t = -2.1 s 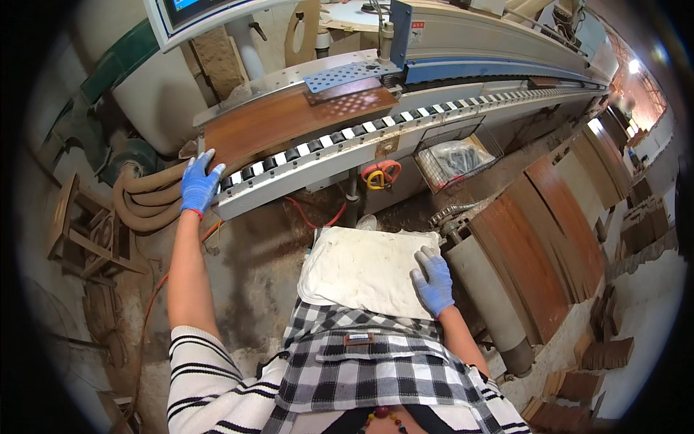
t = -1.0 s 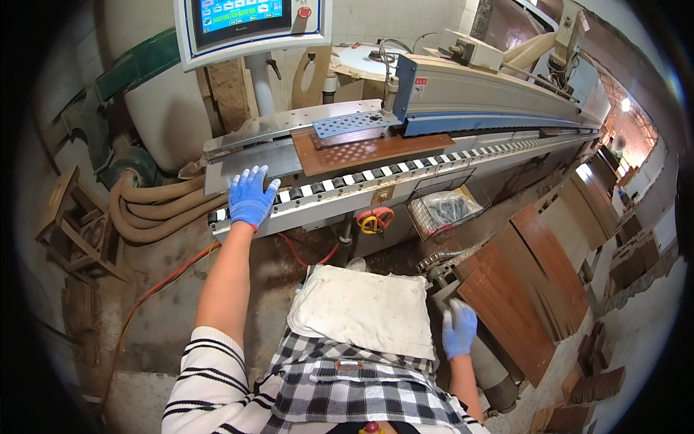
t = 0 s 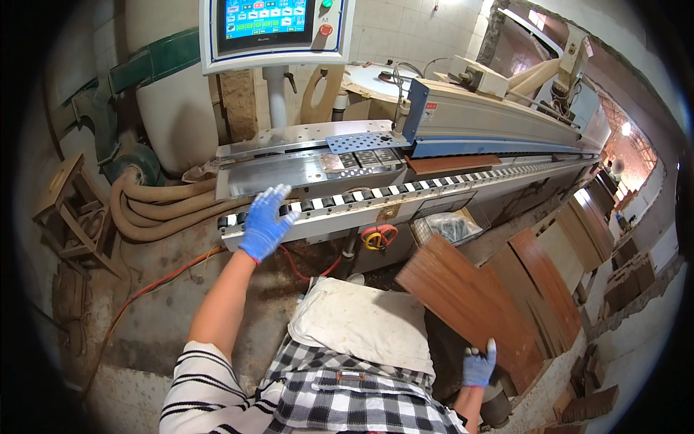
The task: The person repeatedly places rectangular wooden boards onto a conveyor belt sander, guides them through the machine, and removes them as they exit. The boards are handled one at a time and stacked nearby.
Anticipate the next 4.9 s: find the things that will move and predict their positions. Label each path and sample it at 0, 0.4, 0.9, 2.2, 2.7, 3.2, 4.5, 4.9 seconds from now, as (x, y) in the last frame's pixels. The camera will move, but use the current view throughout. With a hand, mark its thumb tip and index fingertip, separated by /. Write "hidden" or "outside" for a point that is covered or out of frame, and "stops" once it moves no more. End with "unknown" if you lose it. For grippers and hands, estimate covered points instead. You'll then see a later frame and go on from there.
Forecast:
brown wood-grain board: (472, 307) (344, 222) (301, 173) (319, 174) (321, 173) (344, 171) (451, 164) (451, 164)
left hand: (297, 215)/(288, 187) (283, 261)/(278, 229) (252, 201)/(241, 182) (225, 203)/(221, 187) (228, 203)/(224, 185) (262, 197)/(255, 179) unknown
right hand: (493, 341)/(486, 338) (387, 246)/(382, 247) (387, 290)/(387, 274) (388, 330)/(396, 313) (388, 330)/(396, 313) (452, 297)/(461, 280) (497, 352)/(487, 351) (503, 368)/(497, 364)

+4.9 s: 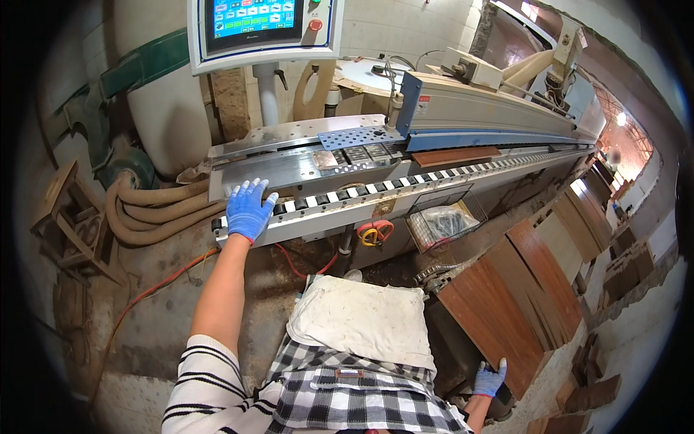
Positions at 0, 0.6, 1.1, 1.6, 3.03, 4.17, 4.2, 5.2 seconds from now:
brown wood-grain board: (491, 323) (355, 225) (298, 173) hidden (306, 170) (405, 162) stops
brown wood-grain board: hidden (499, 321) (499, 321) (499, 321) (499, 321) (499, 321) (499, 321) (390, 239)
left hand: (274, 196)/(264, 181) (289, 263)/(282, 225) (241, 207)/(232, 188) unknown
right hand: (505, 360)/(499, 355) (401, 246)/(397, 247) (380, 264)/(377, 249) (386, 329)/(391, 313) (420, 310)/(427, 295) (497, 343)/(484, 340) (499, 345)/(486, 343) (428, 274)/(427, 268)

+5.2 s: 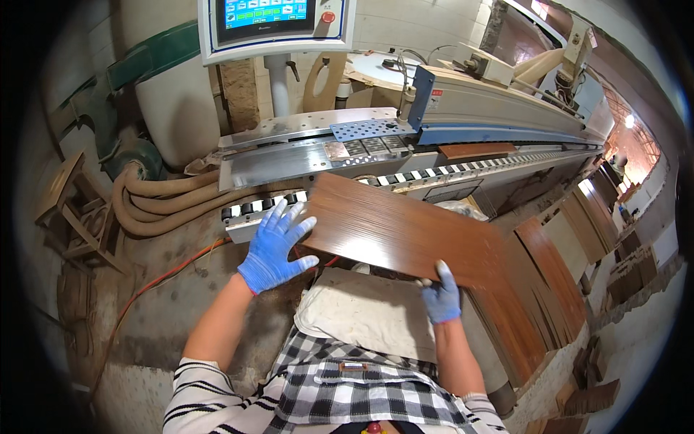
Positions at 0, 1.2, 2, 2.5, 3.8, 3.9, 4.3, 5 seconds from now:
brown wood-grain board: (401, 231) (312, 161) (312, 161) (314, 161) (423, 154) stops
brown wood-grain board: (510, 329) (510, 329) (510, 329) (510, 329) (510, 329) (501, 318) (494, 320) (340, 201)
left hand: (312, 257)/(308, 217) (251, 192)/(242, 173) (235, 195)/(226, 178) (234, 194)/(229, 178) (288, 184)/(276, 168) (288, 184)/(276, 169) (287, 190)/(278, 172) (269, 235)/(261, 207)
right hand: (437, 267)/(435, 261) (402, 319)/(409, 302) (402, 319)/(409, 302) (414, 314)/(420, 298) (500, 340)/(486, 342) (496, 342)/(483, 343) (503, 353)/(497, 349) (376, 220)/(370, 219)

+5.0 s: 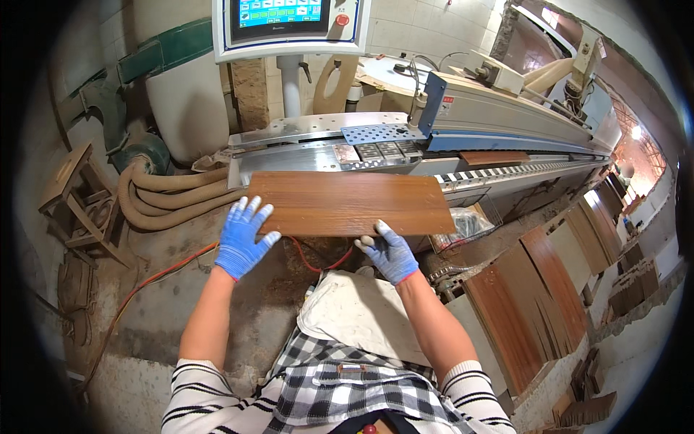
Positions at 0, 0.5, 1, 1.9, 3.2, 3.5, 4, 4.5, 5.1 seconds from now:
brown wood-grain board: (349, 204) (320, 162) (321, 163) (325, 163) (546, 155) stops
brown wood-grain board: (506, 328) (506, 328) (506, 328) (506, 328) (506, 328) (506, 328) (494, 329) (406, 235) (316, 169)
left hand: (276, 235)/(269, 207) (263, 189)/(250, 171) unknown
right hand: (383, 224)/(377, 223) (409, 283)/(407, 270) (402, 325)/(409, 308) (402, 324)/(409, 308) (453, 333)/(457, 329) (498, 351)/(483, 350) (500, 364)/(492, 359) (440, 268)/(436, 266) (400, 259)/(392, 247)

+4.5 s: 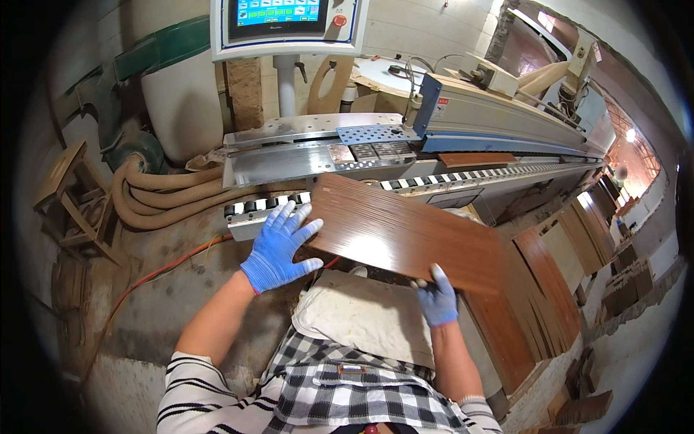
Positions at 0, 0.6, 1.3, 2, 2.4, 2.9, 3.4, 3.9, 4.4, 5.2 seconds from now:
brown wood-grain board: (403, 234) (311, 167) (318, 161) (319, 161) (322, 161) (342, 158) (500, 158) stops
brown wood-grain board: (505, 340) (505, 340) (505, 340) (505, 340) (505, 340) (505, 340) (505, 340) (505, 340) (489, 329) (420, 245)
left hand: (318, 259)/(315, 218) (259, 198)/(245, 175) (262, 189)/(246, 170) (235, 194)/(225, 176) (235, 193)/(226, 176) (254, 189)/(244, 170) (296, 183)/(280, 162) (292, 184)/(280, 167) unknown
right hand: (435, 268)/(431, 266) (396, 259)/(388, 247) (403, 323)/(412, 306) (403, 323)/(412, 307) (403, 323)/(412, 307) (426, 313)/(432, 300) (457, 291)/(457, 278) (457, 337)/(456, 334) (486, 359)/(475, 356) (450, 289)/(447, 283)

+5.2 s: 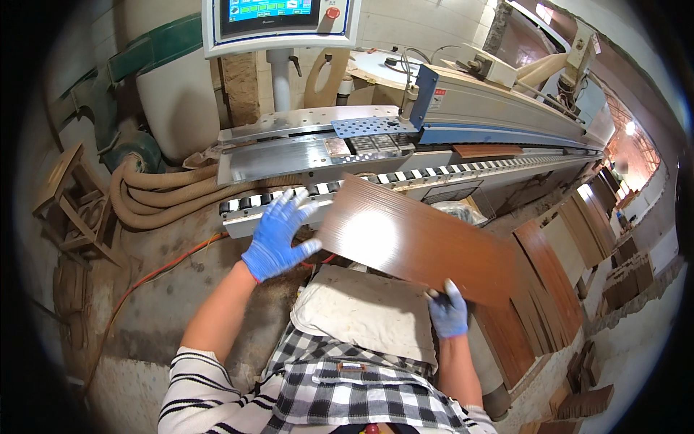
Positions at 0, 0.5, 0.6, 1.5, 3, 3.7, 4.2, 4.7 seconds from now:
brown wood-grain board: (416, 240) (308, 176) (305, 164) (310, 155) (480, 151) stops
brown wood-grain board: (506, 342) (506, 342) (506, 342) (506, 342) (506, 342) (506, 342) (499, 325) (442, 260)
left hand: (316, 240)/(311, 202) (251, 210)/(243, 187) (251, 198)/(242, 177) (256, 185)/(243, 166) (291, 179)/(277, 159) (288, 180)/(276, 165) (287, 180)/(276, 165) (306, 226)/(296, 191)
right hand: (450, 283)/(447, 278) (376, 228)/(365, 216) (385, 251)/(376, 237) (396, 322)/(401, 307) (453, 283)/(454, 270) (491, 356)/(479, 354) (494, 364)/(482, 359) (471, 301)/(466, 296)

